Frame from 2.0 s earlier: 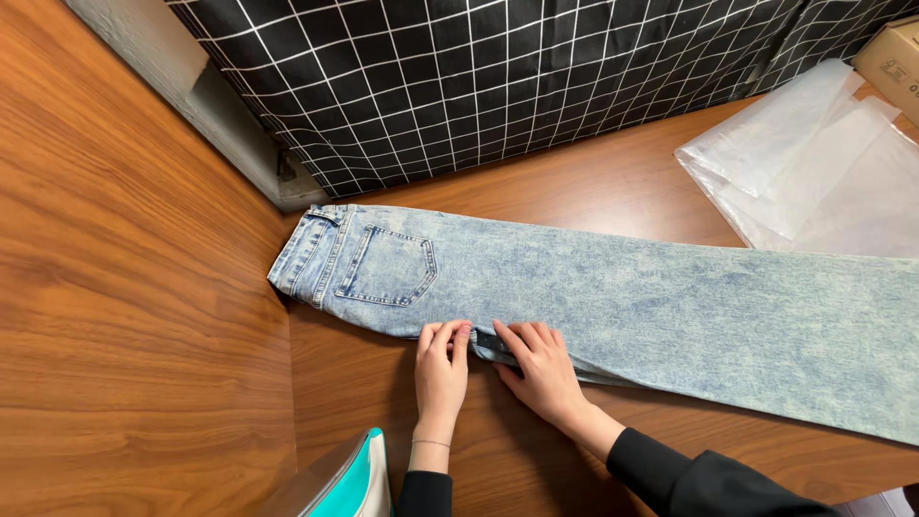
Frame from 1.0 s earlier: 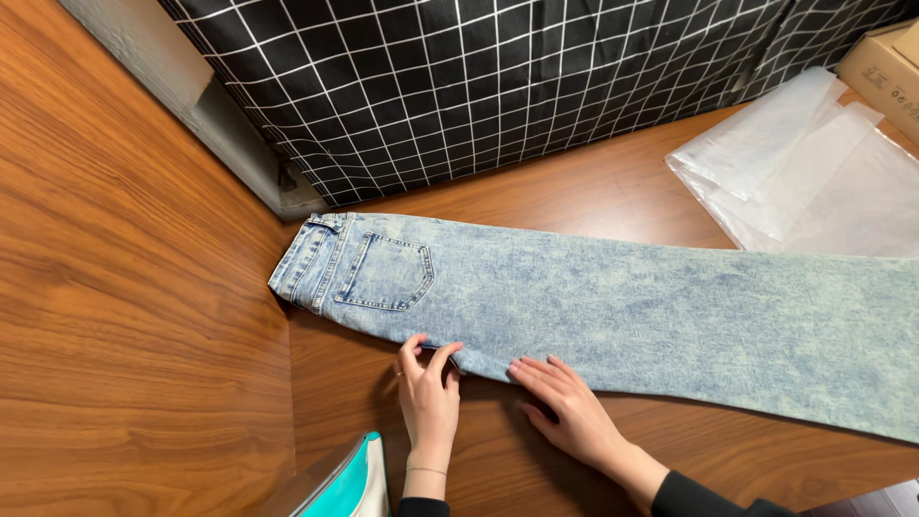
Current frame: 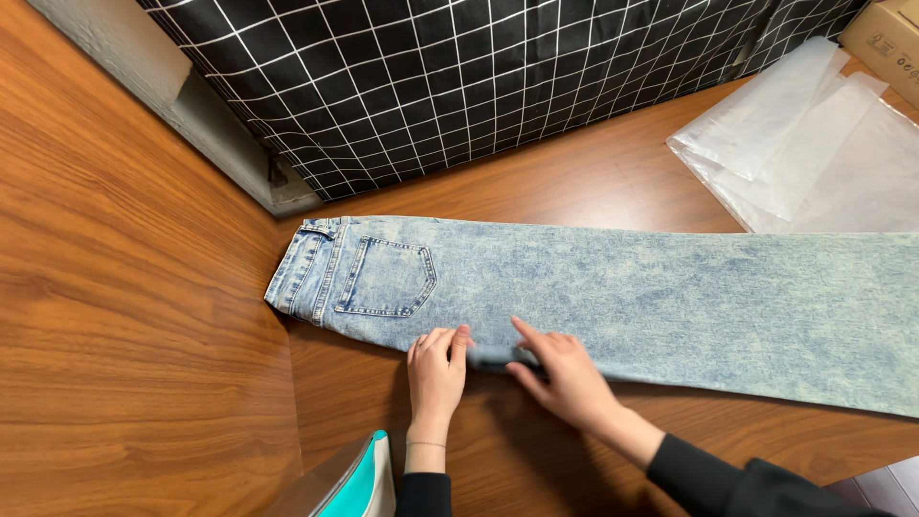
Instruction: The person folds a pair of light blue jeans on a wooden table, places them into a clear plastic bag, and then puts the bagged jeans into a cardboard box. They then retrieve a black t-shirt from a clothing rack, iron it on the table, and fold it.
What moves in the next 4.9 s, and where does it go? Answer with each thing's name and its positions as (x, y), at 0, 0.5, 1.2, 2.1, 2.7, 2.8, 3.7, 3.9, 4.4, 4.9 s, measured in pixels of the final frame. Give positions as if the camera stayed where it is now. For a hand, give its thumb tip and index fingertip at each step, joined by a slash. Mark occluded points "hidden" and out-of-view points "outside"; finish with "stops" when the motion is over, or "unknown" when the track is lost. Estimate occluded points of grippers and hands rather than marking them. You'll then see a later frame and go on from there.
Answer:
light blue jeans: (632, 304) (645, 316) (627, 334) (657, 143) (621, 311) (624, 310) (674, 273) (680, 274) (644, 295) (628, 294)
left hand: (461, 333)/(466, 353) (478, 251)/(480, 230) (386, 248)/(398, 233) (282, 167)/(317, 162) (325, 286)/(333, 277) (360, 263)/(358, 256) (456, 263)/(439, 237) (455, 261)/(439, 236) (410, 276)/(405, 256) (302, 294)/(295, 302)
right hand: (508, 372)/(509, 323) (706, 274)/(700, 234) (875, 283)/(858, 259) outside (892, 439)/(883, 402) (835, 397)/(820, 367) (465, 227)/(471, 200) (473, 228)/(470, 207) (482, 268)/(468, 235) (473, 280)/(467, 239)

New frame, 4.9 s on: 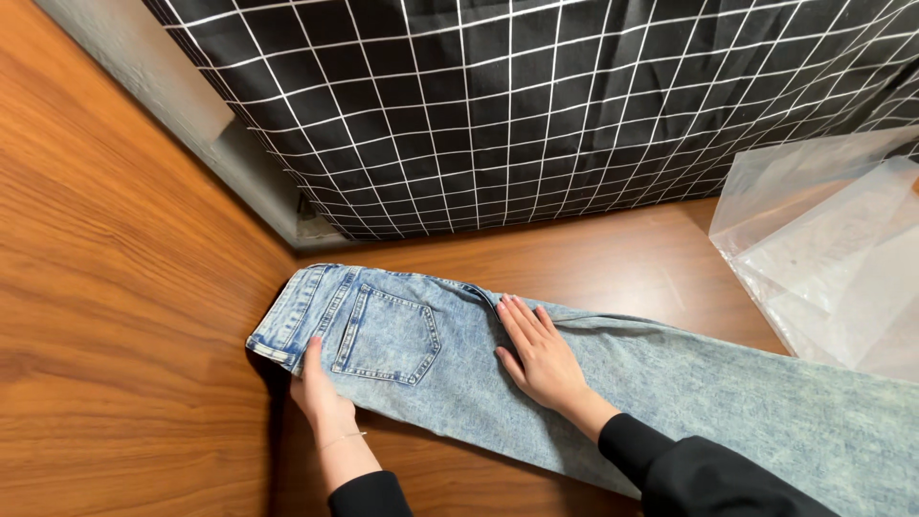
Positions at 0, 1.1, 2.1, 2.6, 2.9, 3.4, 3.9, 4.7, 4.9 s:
light blue jeans: (661, 395) (708, 414) (728, 414) (760, 474) (805, 476) (809, 482) (811, 483) (813, 488) (802, 487)
left hand: (314, 340)/(306, 342) (514, 433)/(550, 381) (470, 343)/(438, 333) (602, 370)/(540, 329) (703, 438)/(665, 373) (653, 387)/(622, 334) (673, 407)/(663, 353) (568, 401)/(523, 363) (580, 394)/(551, 371)
right hand: (493, 353)/(494, 309) (585, 447)/(557, 401) (539, 387)/(542, 346) (547, 421)/(539, 379) (707, 409)/(642, 422) (683, 471)/(693, 498) (675, 416)/(717, 373) (658, 431)/(692, 384) (678, 435)/(711, 397)

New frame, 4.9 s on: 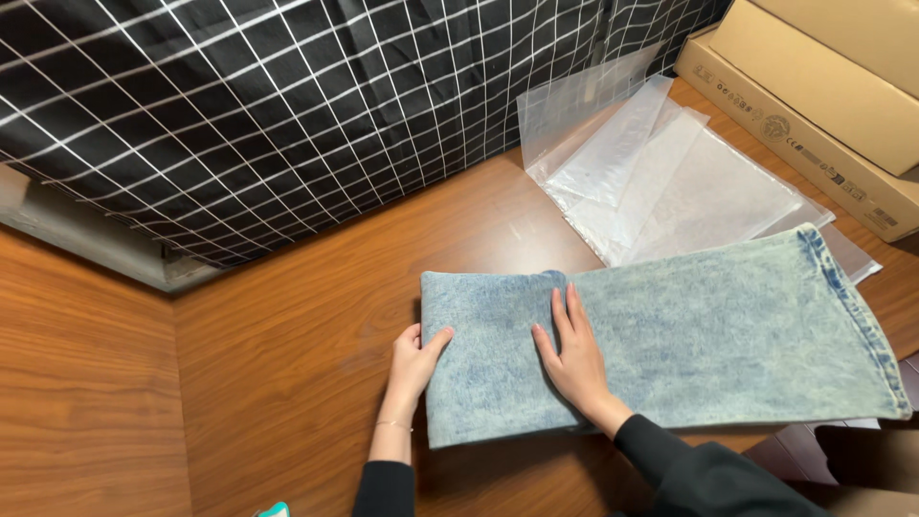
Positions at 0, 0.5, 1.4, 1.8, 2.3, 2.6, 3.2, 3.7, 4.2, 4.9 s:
light blue jeans: (653, 345) (607, 381) (610, 389) (604, 384) (579, 393) (494, 388) (572, 394) (570, 390) (511, 389) (379, 352)
left hand: (456, 330)/(436, 322) (501, 337)/(473, 307) (575, 370)/(554, 318) (574, 368)/(553, 318) (480, 355)/(467, 342) (481, 331)/(434, 306) (553, 364)/(532, 325) (511, 354)/(475, 338) (429, 363)/(441, 362) (357, 375)/(295, 380)
right hand: (533, 332)/(550, 294) (495, 344)/(490, 335) (614, 332)/(637, 311) (617, 345)/(633, 313) (579, 376)/(595, 343) (495, 355)/(478, 361) (620, 364)/(654, 333) (621, 345)/(641, 320) (559, 302)/(537, 299) (654, 400)/(656, 356)

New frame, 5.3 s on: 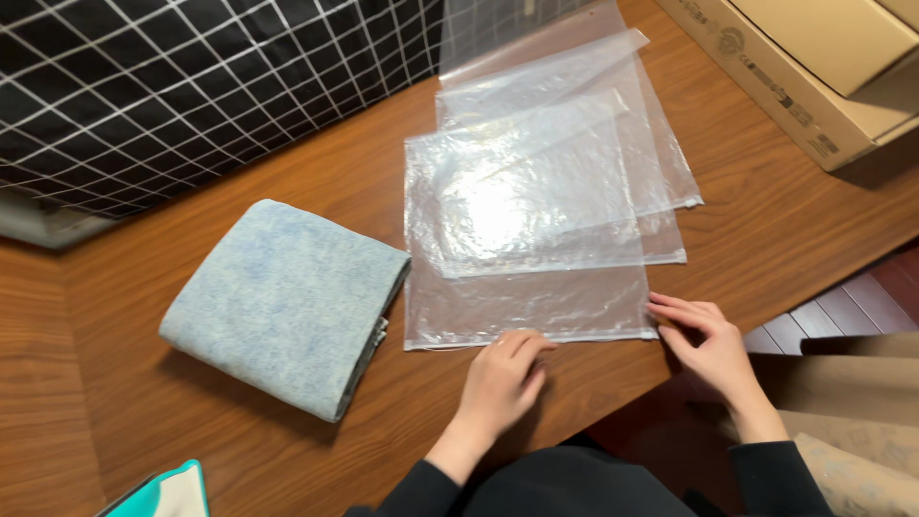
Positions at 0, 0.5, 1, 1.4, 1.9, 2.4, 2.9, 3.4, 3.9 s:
clear plastic zip bag: (524, 230) (541, 231) (543, 232) (537, 235) (523, 241) (518, 243) (531, 239) (524, 251) (511, 252)
left hand: (533, 368)/(548, 350) (623, 318)/(632, 304) (635, 317)/(627, 316) (605, 324)/(598, 322) (546, 333)/(539, 333) (545, 335)/(539, 329) (533, 342)/(521, 342) (453, 374)/(442, 374) (464, 381)/(455, 366)
right hand: (660, 331)/(644, 313) (646, 325)/(643, 311) (649, 312)/(649, 311) (653, 308)/(654, 307) (646, 291)/(646, 290) (637, 296)/(636, 290) (669, 285)/(669, 284) (666, 287)/(667, 288) (665, 292)/(665, 290)

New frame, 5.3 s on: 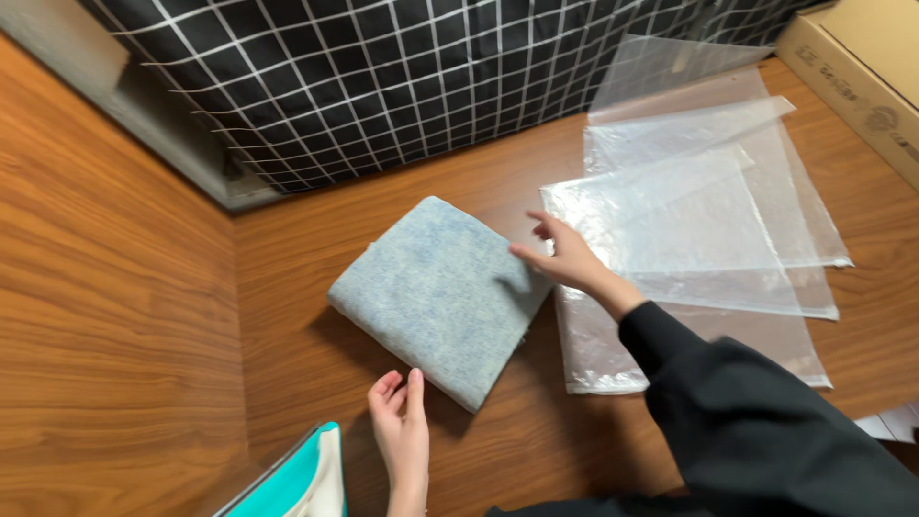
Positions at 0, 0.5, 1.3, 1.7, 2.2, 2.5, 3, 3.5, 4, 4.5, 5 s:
light blue jeans: (441, 299) (489, 325) (858, 446) (838, 483) (838, 487) (835, 500) (821, 436) (810, 412) (794, 417) (775, 414) (741, 427)
clear plastic zip bag: (675, 266) (675, 266) (684, 274) (677, 268) (697, 250) (716, 247) (668, 255) (661, 266) (672, 270) (647, 300) (596, 276)
left hand: (409, 378)/(394, 377) (430, 362)/(445, 353) (629, 402)/(633, 366) (643, 382)/(641, 371) (673, 303)/(664, 306) (691, 280)/(681, 282) (636, 378)/(634, 366) (637, 384)/(636, 372) (652, 376)/(664, 371) (691, 446)/(684, 425) (740, 290)/(743, 282)
right hand: (508, 253)/(522, 217) (552, 288)/(535, 305) outside/(910, 447) outside/(879, 511) outside/(875, 497) outside/(895, 516) outside/(858, 468) (868, 487)/(852, 437) (830, 491)/(822, 451) (788, 486)/(774, 446) (741, 510)/(728, 464)

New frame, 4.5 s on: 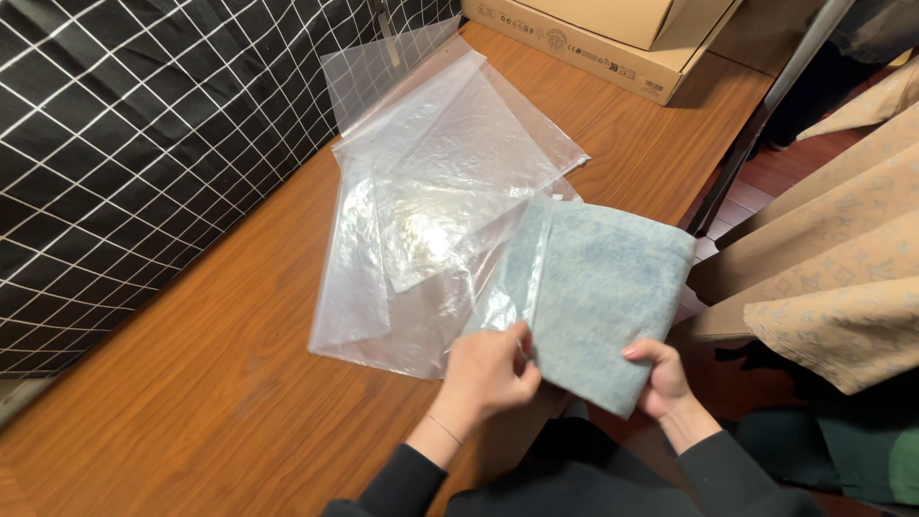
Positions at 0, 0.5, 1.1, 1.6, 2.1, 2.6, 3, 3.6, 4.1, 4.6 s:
light blue jeans: (589, 299) (563, 329) (531, 327) (525, 360) (523, 357) (506, 347) (518, 344) (468, 316) (404, 277) (320, 271)
clear plastic zip bag: (424, 280) (393, 277) (391, 252) (377, 286) (370, 299) (419, 294) (419, 290) (401, 275) (387, 268) (355, 291)
left hand: (529, 372)/(518, 358) (509, 221)/(508, 214) (518, 208)/(516, 206) (519, 261)/(514, 257) (500, 241)/(492, 244) (558, 280)/(553, 279) (444, 422)/(412, 399) (417, 412)/(381, 383) (409, 409)/(378, 380) (390, 459)/(374, 422)
right hand: (617, 350)/(605, 322) (589, 396)/(573, 363) (561, 395)/(557, 349) (585, 284)/(557, 249) (516, 283)/(506, 261) (554, 314)/(548, 293) (588, 378)/(572, 357) (502, 345)/(501, 334) (416, 296)/(423, 295) (328, 292)/(342, 296)

